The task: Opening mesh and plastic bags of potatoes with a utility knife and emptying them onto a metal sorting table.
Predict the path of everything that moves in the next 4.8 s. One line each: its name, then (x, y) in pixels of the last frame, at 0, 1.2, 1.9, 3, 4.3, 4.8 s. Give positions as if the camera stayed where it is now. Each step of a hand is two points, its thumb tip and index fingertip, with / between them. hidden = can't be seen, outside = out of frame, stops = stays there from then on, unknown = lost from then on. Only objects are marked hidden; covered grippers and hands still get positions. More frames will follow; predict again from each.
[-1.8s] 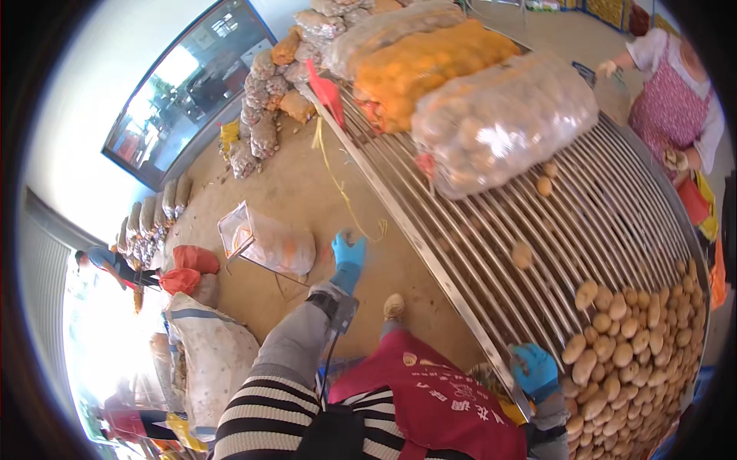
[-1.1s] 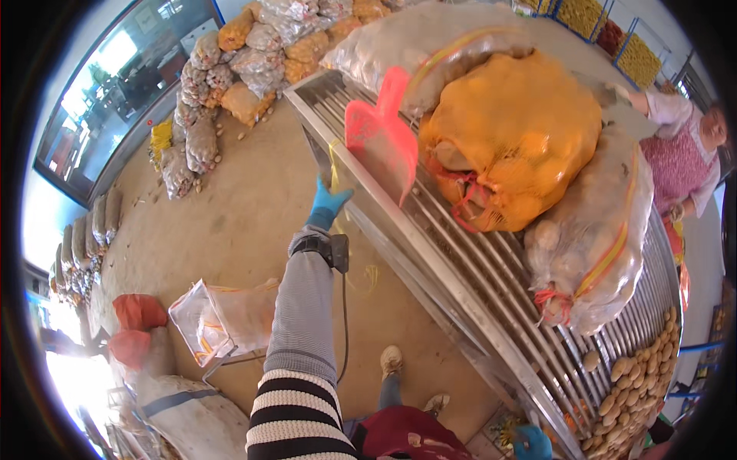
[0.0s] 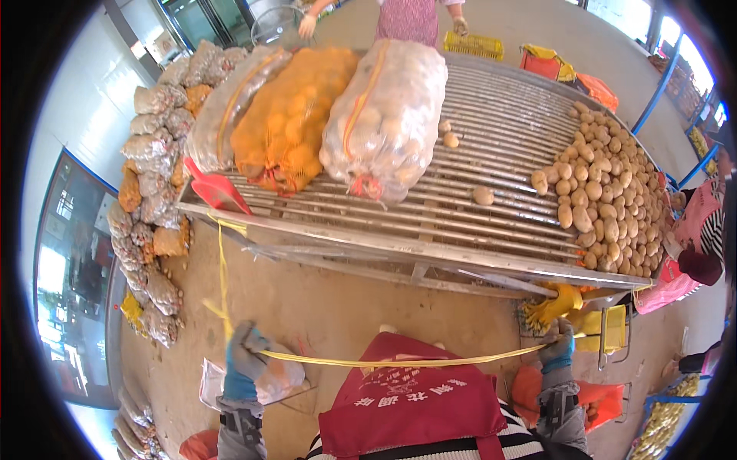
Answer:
utility knife: (553, 337) (434, 67) (407, 75) (412, 84) (403, 89) (427, 82)
yellow cord: (346, 363) (372, 165) (357, 137) (343, 157) (368, 150) (346, 111)
left hand: (234, 322)/(242, 318) (386, 106)/(385, 94) (376, 102)/(377, 92) (368, 102)/(370, 95) (372, 78)/(380, 80) (359, 86)/(373, 88)
right hand: (564, 319)/(559, 313) (425, 67)/(430, 75) (409, 76)/(415, 75) (414, 83)/(414, 90) (404, 90)/(403, 89) (431, 86)/(429, 86)

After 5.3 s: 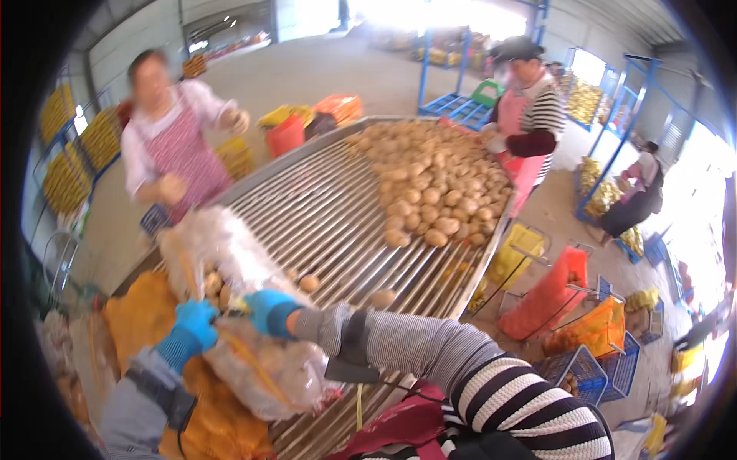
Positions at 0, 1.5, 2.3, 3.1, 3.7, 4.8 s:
utility knife: (235, 306) (320, 365) (334, 409) (375, 378) (395, 367) hidden
yellow cord: (359, 405) (352, 445) outside outside (365, 453) (415, 450)
clear plastic potato bag with orange stripe: (242, 310) (249, 339) (257, 343) (263, 339) (262, 335) (251, 316)
left hand: (210, 330)/(213, 324) (260, 394)/(255, 384) (314, 414)/(307, 409) (300, 440)/(292, 427) (361, 419)/(334, 411) (288, 413)/(259, 398)
right hand: (251, 314)/(249, 311) (342, 374)/(324, 358) (347, 408)/(323, 399) (401, 389)/(378, 371) (396, 385)/(396, 359) (648, 345)/(654, 332)

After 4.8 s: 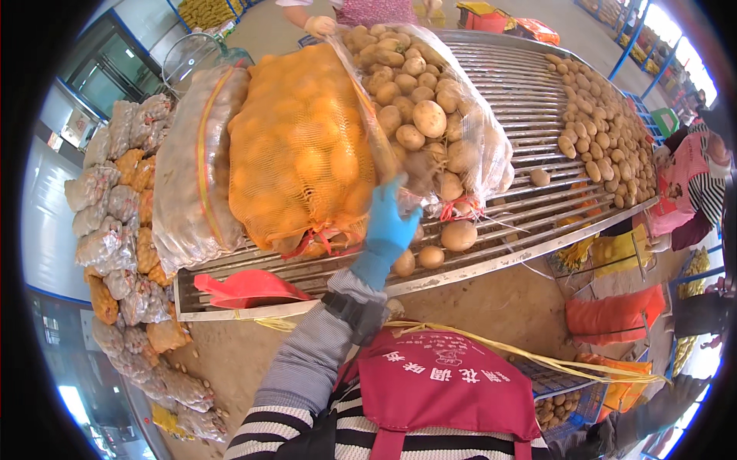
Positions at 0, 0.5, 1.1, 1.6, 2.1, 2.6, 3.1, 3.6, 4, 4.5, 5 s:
utility knife: hidden hidden (307, 37) (304, 70) (419, 147) (642, 275) (615, 215) (624, 196) stops
yellow cord: (466, 336) (472, 327) (455, 237) (437, 171) (471, 229) (543, 230) (601, 231) (610, 207) (611, 209) stops
clear plastic potato bag with orange stripe: (426, 115) (427, 122) (427, 122) (427, 122) (427, 122) (472, 78) (465, 90) (521, 80) (615, 73) (618, 78) (588, 85)
left hand: (417, 206)/(401, 175) (380, 254)/(376, 226) (233, 194)/(237, 161) (250, 200)/(257, 163) (229, 194)/(242, 159) (426, 111)/(411, 114) (417, 125)/(412, 129) (520, 92)/(511, 92) (630, 108)/(629, 104) (628, 96)/(626, 97) (603, 119)/(589, 108)
right hand: (681, 382)/(691, 374) (714, 237)/(714, 217) (307, 40)/(312, 36) (309, 75)/(317, 74) (449, 155)/(429, 147) (650, 273)/(634, 260) (627, 217)/(612, 215) (631, 198)/(620, 199) (631, 194)/(626, 201) (626, 194)/(630, 205) (625, 196)/(629, 203)

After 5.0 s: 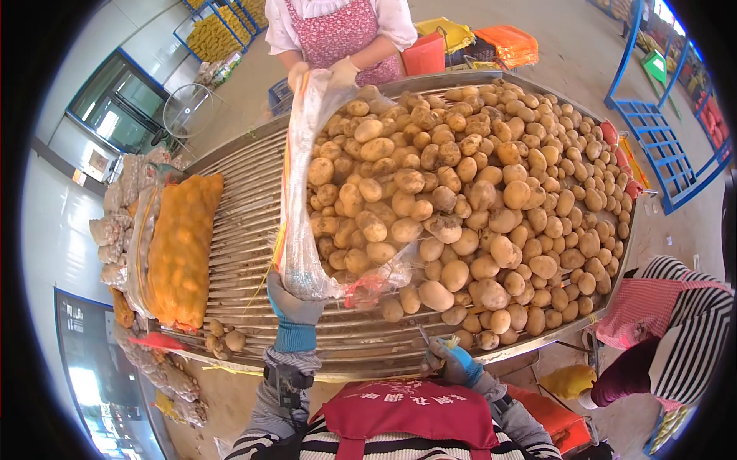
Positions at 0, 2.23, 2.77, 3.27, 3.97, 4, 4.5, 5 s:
utility knife: (426, 339) (421, 327) (422, 321) (419, 324) (425, 327) (424, 327) (418, 316) (421, 320)
yellow cord: (317, 378) (263, 371) (331, 365) (334, 372) (341, 371) (340, 371) (332, 357) (324, 364)
clear plastic potato bag with orange stripe: (334, 195) (329, 203) (306, 206) (299, 216) (304, 217) (301, 219) (283, 149) (283, 135)
left hand: (302, 271)/(295, 252) (320, 291)/(319, 292) (277, 266)/(274, 259) (293, 308)/(286, 302) (279, 294)/(287, 285) (276, 289)/(284, 280) (264, 239)/(267, 223) (313, 168)/(320, 149)
right hand: (435, 343)/(436, 355) (432, 325)/(433, 341) (431, 320)/(434, 337) (428, 324)/(430, 342) (434, 329)/(433, 345) (434, 329)/(432, 344) (428, 320)/(422, 333) (430, 324)/(428, 341)

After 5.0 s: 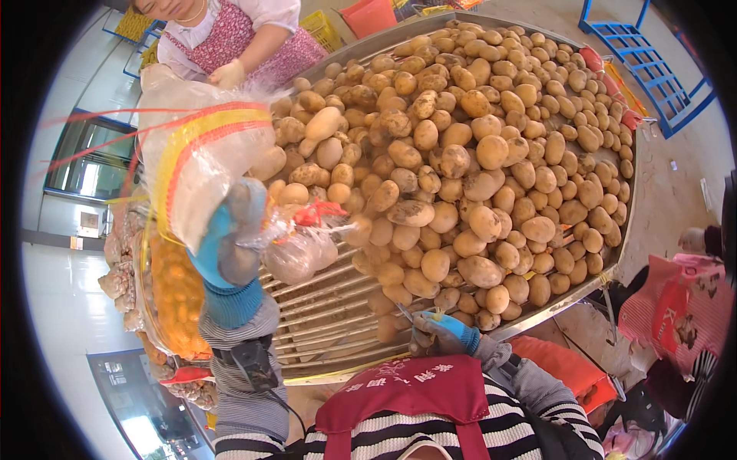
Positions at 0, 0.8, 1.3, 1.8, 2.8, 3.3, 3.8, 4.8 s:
utility knife: (408, 315) (427, 346) (438, 333) (411, 330) (400, 356) (401, 366) (447, 382) (402, 360)
yellow cord: (317, 378) (303, 395) (299, 387) (305, 384) (291, 396) (303, 401) (335, 401) (307, 399)
clear plastic potato bag with orange stripe: (219, 161) (199, 169) (193, 164) (207, 147) (133, 246) (172, 258) (196, 255) (214, 351)
left hand: (223, 214)/(226, 187) (183, 124)/(179, 126) (223, 132)/(219, 120) (301, 229)/(286, 168) (132, 247)/(140, 243) (163, 258)/(168, 259) (192, 255)/(199, 236) (216, 366)/(216, 349)
right hand: (419, 319)/(420, 336) (435, 350)/(416, 353) (448, 329)/(425, 328) (427, 327)/(393, 324) (416, 359)/(387, 358) (415, 364)/(387, 365) (460, 381)/(434, 377) (412, 351)/(388, 358)

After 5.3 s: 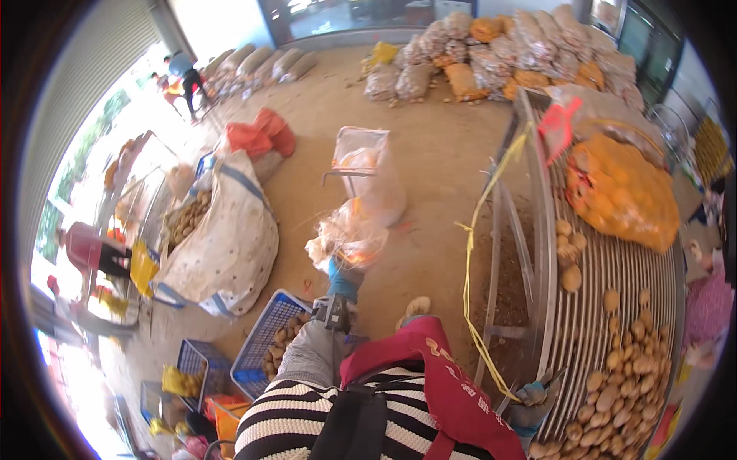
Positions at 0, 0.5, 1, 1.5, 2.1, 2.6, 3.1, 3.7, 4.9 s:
utility knife: (554, 379) (535, 281) (599, 256) (674, 213) (630, 396) outside (644, 389) (683, 291) (668, 345)
yellow cord: (468, 276) (457, 213) (467, 178) (525, 167) (556, 290) (553, 401) (613, 409) (578, 303) hidden
clear plastic potato bag with orange stripe: (348, 236) (322, 164) (361, 181) hidden hidden hidden hidden hidden hidden
orange mesh potato bag: (622, 193) (622, 193) (622, 193) (622, 193) (623, 195) (633, 227) (638, 290) (634, 297) (634, 297)
left hand: (344, 243)/(355, 234) (324, 164)/(314, 160) (366, 198)/(366, 197) (431, 125)/(434, 119) (580, 187)/(579, 188) (598, 190)/(597, 200) (612, 307)/(607, 317) (661, 252)/(661, 252) (551, 125)/(541, 122)
right hand: (559, 384)/(553, 369) (550, 287)/(536, 271) (525, 234)/(514, 232) (674, 219)/(673, 205) (623, 421)/(633, 409) outside unknown

